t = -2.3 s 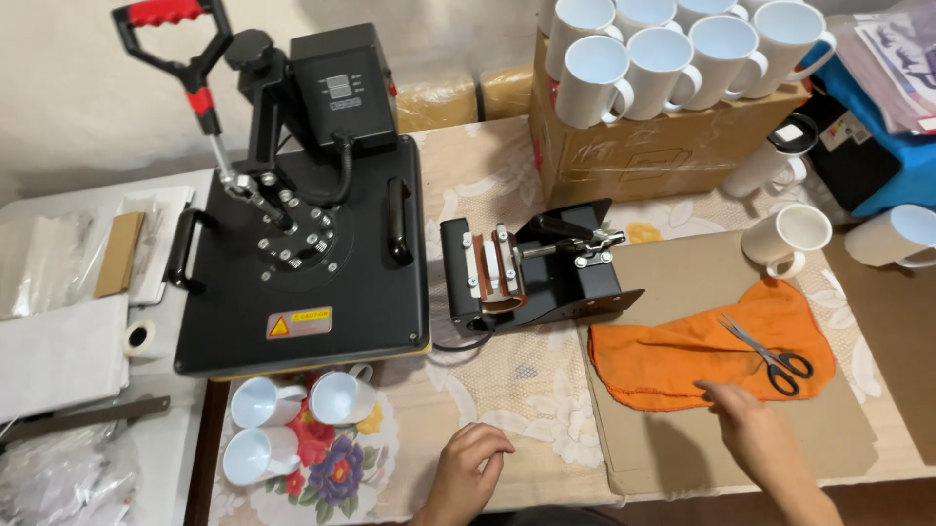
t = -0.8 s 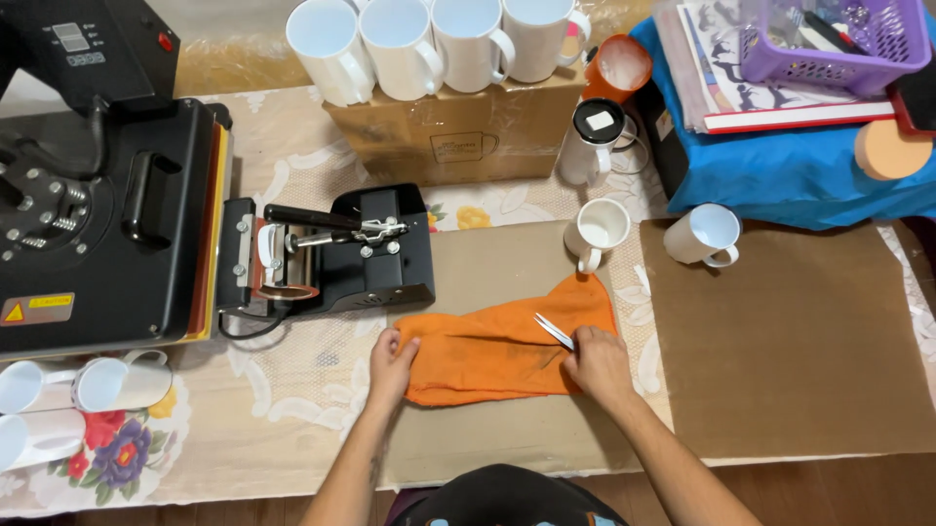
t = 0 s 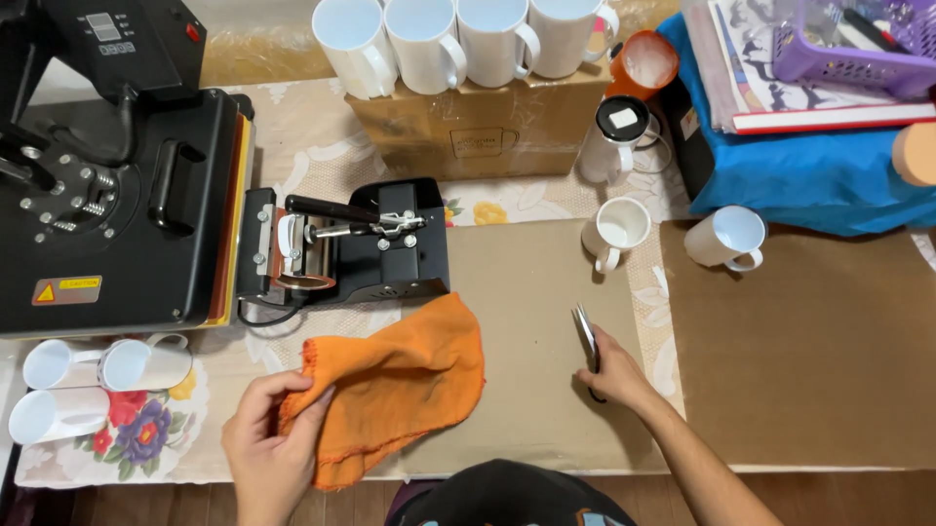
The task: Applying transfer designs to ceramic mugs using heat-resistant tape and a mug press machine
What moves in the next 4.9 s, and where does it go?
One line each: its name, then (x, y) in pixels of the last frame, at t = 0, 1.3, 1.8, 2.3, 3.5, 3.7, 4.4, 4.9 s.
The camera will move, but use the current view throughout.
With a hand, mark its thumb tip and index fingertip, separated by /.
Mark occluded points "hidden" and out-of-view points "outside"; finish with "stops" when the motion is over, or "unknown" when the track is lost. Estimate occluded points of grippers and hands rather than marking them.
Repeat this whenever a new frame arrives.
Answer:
orange cloth: (395, 383) (342, 409) (419, 330) (449, 438) (530, 359) (535, 373) (523, 330) (456, 341)
black-handled scissors: (589, 348) (543, 278) stops
left hand: (323, 394)/(308, 386) (311, 406)/(295, 392) (388, 367)/(374, 339) (341, 483)/(337, 474) (397, 370)/(445, 338) (411, 371)/(420, 332) (416, 387)/(406, 313) (356, 333)/(374, 315)
right hand: (579, 368)/(587, 327) (478, 288)/(482, 262) (457, 332)/(434, 310) (553, 408)/(545, 397) (651, 416)/(624, 343) (668, 390)/(641, 353) (657, 345)/(643, 314) (559, 307)/(544, 290)

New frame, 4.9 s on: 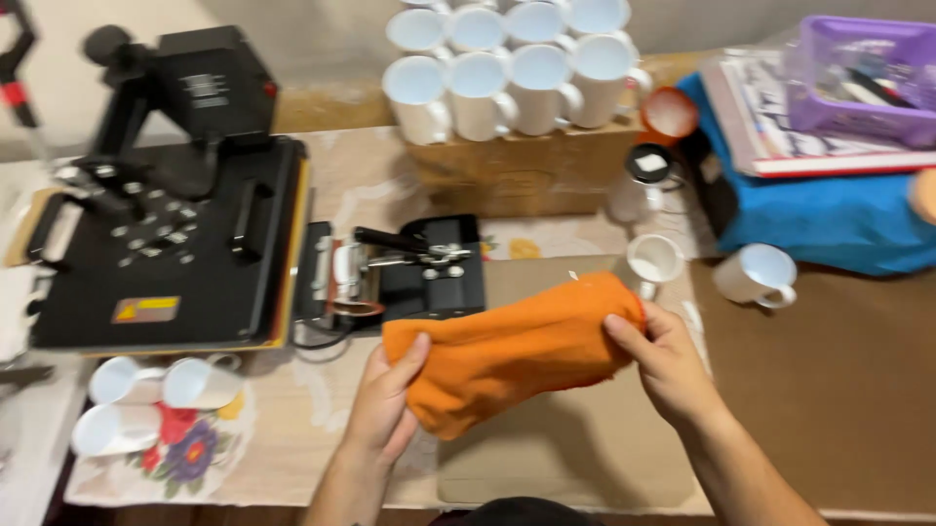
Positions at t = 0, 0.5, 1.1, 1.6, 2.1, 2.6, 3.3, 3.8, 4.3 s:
orange cloth: (512, 351) (437, 353) (428, 383) (411, 337) (338, 404) (231, 432) (324, 283) (363, 285) (362, 285)
left hand: (426, 338)/(439, 324) (356, 330)/(366, 313) (335, 351)/(332, 307) (340, 328)/(363, 318) (353, 421)/(343, 398) (238, 416)/(255, 392) (335, 264)/(327, 257) (355, 260)/(337, 266) (355, 259)/(338, 266)
right hand: (610, 319)/(593, 306) (513, 317)/(506, 296) (556, 348)/(538, 360) (471, 350)/(466, 298) (366, 413)/(312, 399) (214, 458)/(160, 444) (330, 297)/(319, 271) (365, 222)/(379, 227) (353, 238)/(382, 250)

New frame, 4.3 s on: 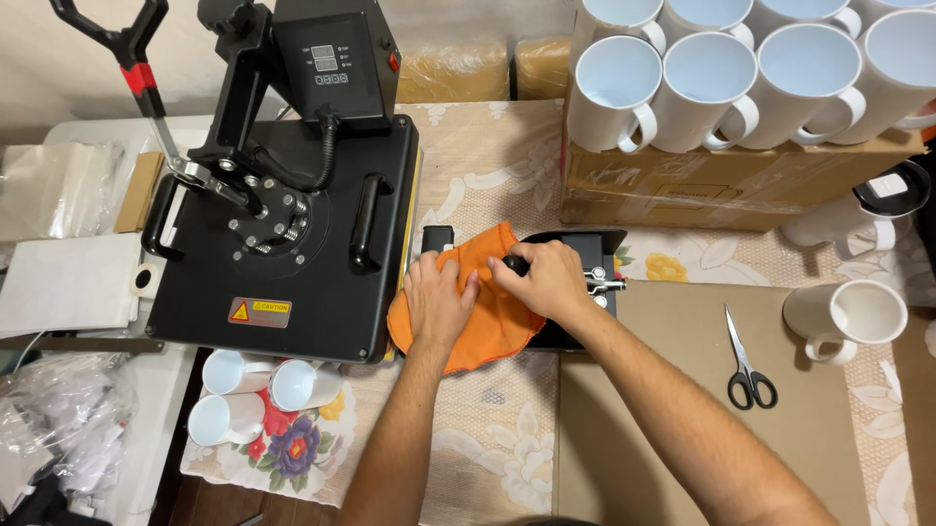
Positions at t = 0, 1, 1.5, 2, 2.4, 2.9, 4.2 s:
orange cloth: (480, 304) (481, 304) (477, 305) (478, 304) (475, 301) (484, 293) (541, 396)
mug press lever with black grip: (532, 267) (532, 267) (531, 266) (533, 270) (531, 272) (705, 265) (701, 293)
left hand: (475, 274)/(454, 279) (475, 274)/(453, 279) (476, 272)/(453, 281) (474, 274)/(452, 283) (475, 275)/(453, 284) (472, 274)/(451, 279) (495, 417)/(486, 431)
right hand: (490, 264)/(518, 277) (490, 263)/(517, 273) (495, 262)/(506, 272) (495, 264)/(504, 275) (496, 265)/(507, 277) (770, 244)/(748, 274) (563, 385)/(566, 322)

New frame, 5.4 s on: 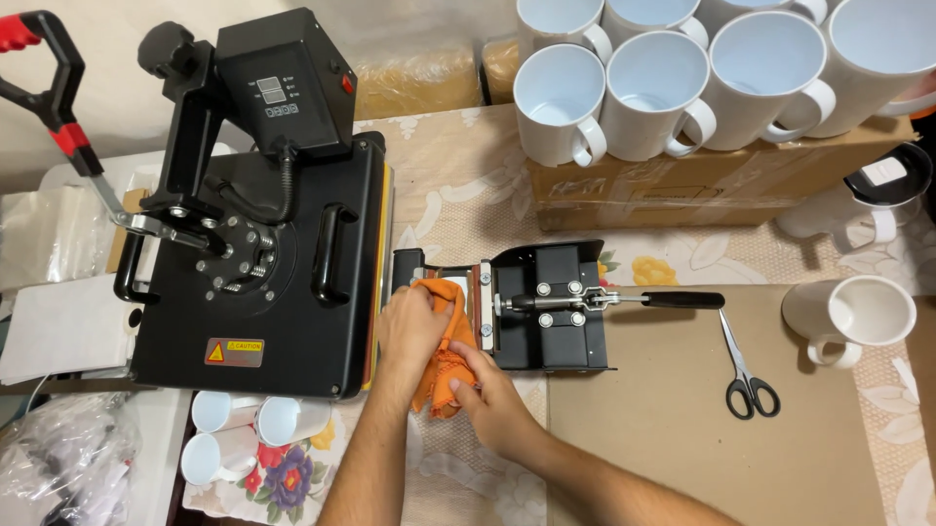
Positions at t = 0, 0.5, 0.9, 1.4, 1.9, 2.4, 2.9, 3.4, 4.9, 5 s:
orange cloth: (446, 351) (437, 358) (445, 374) (462, 416) (507, 504) outside outside outside outside outside
white mug with transfer paper: (455, 291) (457, 295) (455, 315) (463, 355) (515, 446) (713, 517) outside outside outside outside
left hand: (450, 301)/(430, 308) (444, 311)/(420, 328) (455, 325)/(428, 342) (461, 365)/(445, 384) (485, 482)/(481, 472) outside outside outside outside outside
right hand: (455, 379)/(450, 343) (441, 390)/(443, 349) (445, 410)/(451, 363) (464, 457)/(457, 410) outside outside outside outside outside (924, 524)/(876, 498)

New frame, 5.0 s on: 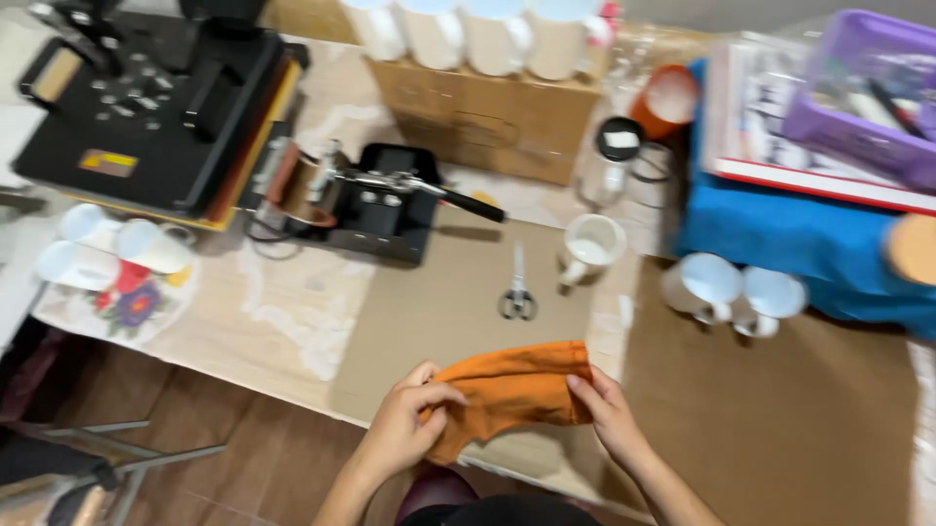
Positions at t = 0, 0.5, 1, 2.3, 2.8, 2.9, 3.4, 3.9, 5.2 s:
orange cloth: (509, 394) (396, 350) (463, 356) (404, 327) stops
white mug with transfer paper: (152, 245) (152, 245) (152, 248) (294, 323) (286, 285) (288, 269) (301, 265) (299, 287) (328, 304)
left hand: (438, 410)/(467, 406) (331, 326)/(337, 328) (186, 257)/(103, 250) (270, 344)/(262, 278) (258, 294)/(249, 267) (253, 289)/(237, 258) (271, 279)/(280, 269) (270, 282)/(284, 279) (304, 199)/(309, 208)
right hand: (568, 380)/(553, 367) (458, 335)/(462, 331) (497, 341)/(523, 339) (300, 338)/(311, 354) (294, 272)/(279, 281) (290, 260)/(276, 267) (283, 263)/(278, 280) (298, 287)/(293, 300) (326, 297)/(320, 309)

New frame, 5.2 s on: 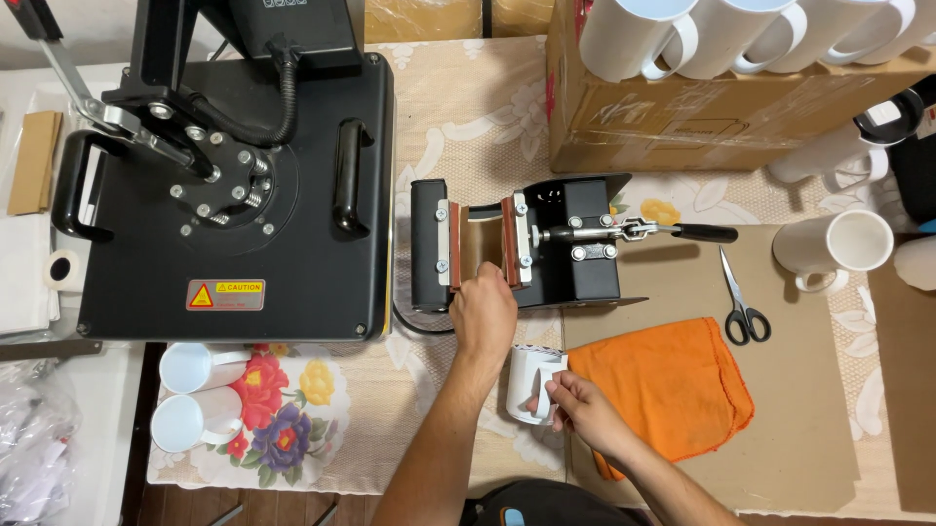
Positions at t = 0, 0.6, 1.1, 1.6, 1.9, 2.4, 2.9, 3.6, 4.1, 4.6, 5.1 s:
white mug with transfer paper: (535, 383) (549, 385) (571, 390) (607, 391) (628, 393) (704, 337) (707, 342) (687, 361) (651, 378) (542, 409) (516, 408)
brown protective wrap sheet: (481, 245) (484, 257) (486, 265) (486, 294) (499, 335) (549, 400) (540, 391) (538, 390) (489, 383) stops
left hand: (496, 274)/(500, 283) (488, 304)/(492, 312) (489, 329)/(496, 332) (494, 367)/(497, 373) (522, 421)/(523, 418) (549, 422)/(547, 409) (487, 385)/(468, 380) (482, 383)/(464, 361) (430, 407)/(415, 397) (424, 402)/(422, 400) (424, 373)/(442, 383)
right hand: (548, 382)/(545, 397) (562, 383)/(557, 399) (587, 390)/(580, 404) (624, 393)/(618, 409) (649, 394)/(639, 405) (718, 354)/(707, 360) (716, 364)/(707, 358) (698, 385)/(689, 383) (675, 398)/(658, 395) (555, 400)/(547, 405) (526, 400)/(520, 405)

